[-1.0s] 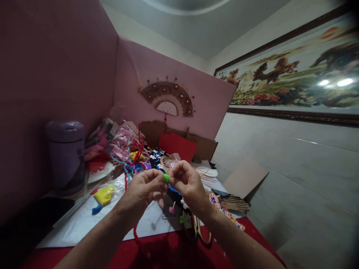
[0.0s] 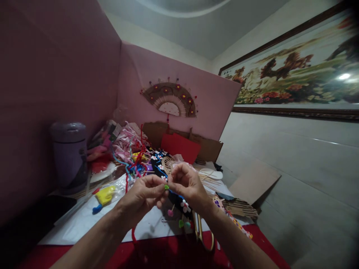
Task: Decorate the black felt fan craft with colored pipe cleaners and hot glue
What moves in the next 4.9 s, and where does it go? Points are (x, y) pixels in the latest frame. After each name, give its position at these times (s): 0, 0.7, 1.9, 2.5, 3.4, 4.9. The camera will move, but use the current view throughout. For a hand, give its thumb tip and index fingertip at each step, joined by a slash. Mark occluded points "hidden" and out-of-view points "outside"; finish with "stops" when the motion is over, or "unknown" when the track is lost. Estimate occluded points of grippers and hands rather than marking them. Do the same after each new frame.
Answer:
small green pipe cleaner ball: (167, 187) (174, 193) (178, 190) stops
left hand: (168, 186)/(165, 187) (180, 193)/(177, 193) (179, 194)/(180, 187) (179, 196)/(177, 193) (181, 196)/(177, 196) (180, 194)/(176, 192)
right hand: (167, 185)/(175, 177) (176, 190)/(180, 188) (182, 191)/(188, 188) (182, 192)/(191, 188) (185, 200)/(185, 207) (176, 191)/(178, 194)

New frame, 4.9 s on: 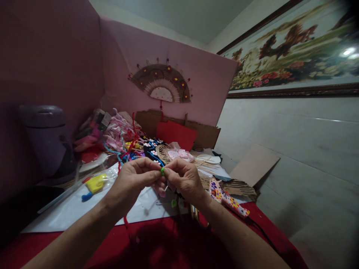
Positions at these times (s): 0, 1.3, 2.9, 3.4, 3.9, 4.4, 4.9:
tangle of colored pipe cleaners: (129, 152) (129, 152) (127, 163) (127, 163) (127, 162) (127, 156) (128, 159)
left hand: (166, 172)/(162, 171) (163, 170)/(162, 171) (114, 143)/(115, 145) unknown
right hand: (163, 170)/(166, 174) (167, 167)/(167, 176) (185, 147)/(182, 154) (184, 155)/(182, 159) stops

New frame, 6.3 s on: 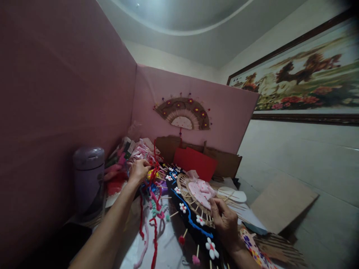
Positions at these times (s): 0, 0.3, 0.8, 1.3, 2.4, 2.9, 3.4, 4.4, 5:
lilac pipe cleaner: hidden hidden hidden hidden hidden hidden (144, 137) (148, 138) (157, 140)
left hand: (150, 162)/(147, 159) (142, 160)/(139, 159) (150, 164)/(148, 161) (153, 164)/(151, 162) (143, 169)/(139, 167) unknown

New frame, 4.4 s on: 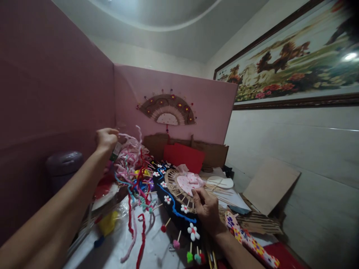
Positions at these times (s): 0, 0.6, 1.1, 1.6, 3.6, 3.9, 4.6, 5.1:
lilac pipe cleaner: (131, 138) (140, 140) (148, 142) (201, 173) (180, 147) (204, 147) (211, 163) (226, 167)
left hand: (116, 126)/(113, 124) (146, 166)/(144, 164) (139, 151)/(137, 161) (188, 191)/(177, 210) (171, 177)/(171, 184) (186, 176)/(178, 191) (181, 197)/(173, 213) (176, 198)/(177, 191)
right hand: (193, 191)/(193, 198) (194, 191)/(193, 198) (194, 191)/(192, 197) (188, 172)/(178, 179) (202, 153)/(196, 158) (185, 165)/(182, 174) (192, 170)/(189, 181) (198, 173)/(195, 181)

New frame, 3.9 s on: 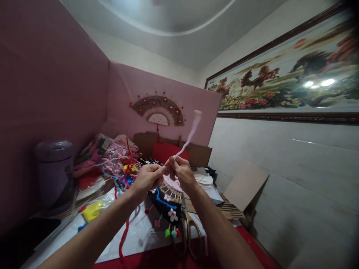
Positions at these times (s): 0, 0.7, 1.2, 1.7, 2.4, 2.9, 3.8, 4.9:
lilac pipe cleaner: (187, 143) (193, 158) (204, 161) (192, 166) (183, 151) (192, 158) (192, 159) (210, 177)
left hand: (170, 166)/(162, 179) (165, 186)/(157, 199) (160, 185)/(162, 180) (160, 186)/(158, 191) (157, 188)/(153, 194) (157, 188)/(157, 194) (151, 184)/(154, 188) (151, 184)/(153, 188)
right hand: (170, 157)/(167, 166) (176, 164)/(173, 173) (181, 165)/(178, 174) (179, 168)/(173, 175) (163, 180)/(164, 184) (165, 178)/(166, 182) (165, 178)/(166, 184) (164, 181)/(163, 187)

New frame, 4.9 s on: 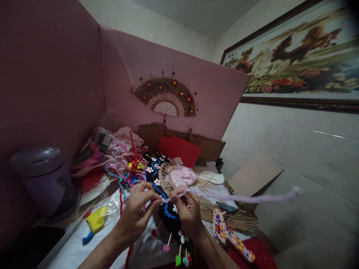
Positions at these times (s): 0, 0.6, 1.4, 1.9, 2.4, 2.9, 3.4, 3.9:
lilac pipe cleaner: (233, 198) (205, 170) (243, 228) (222, 238) (203, 235) (257, 203) (223, 166) (213, 203)
left hand: (159, 199)/(161, 204) (161, 202)/(163, 209) (153, 194)/(155, 195) (146, 196)/(150, 195) (155, 186)/(155, 194) (167, 176)/(165, 174) (164, 178)/(159, 182) (160, 177)/(162, 183)
right hand: (173, 195)/(172, 200) (171, 195)/(171, 201) (169, 200)/(170, 205) (167, 204)/(167, 209) (163, 196)/(161, 198) (170, 176)/(171, 180) (166, 180)/(169, 183) (163, 177)/(167, 184)

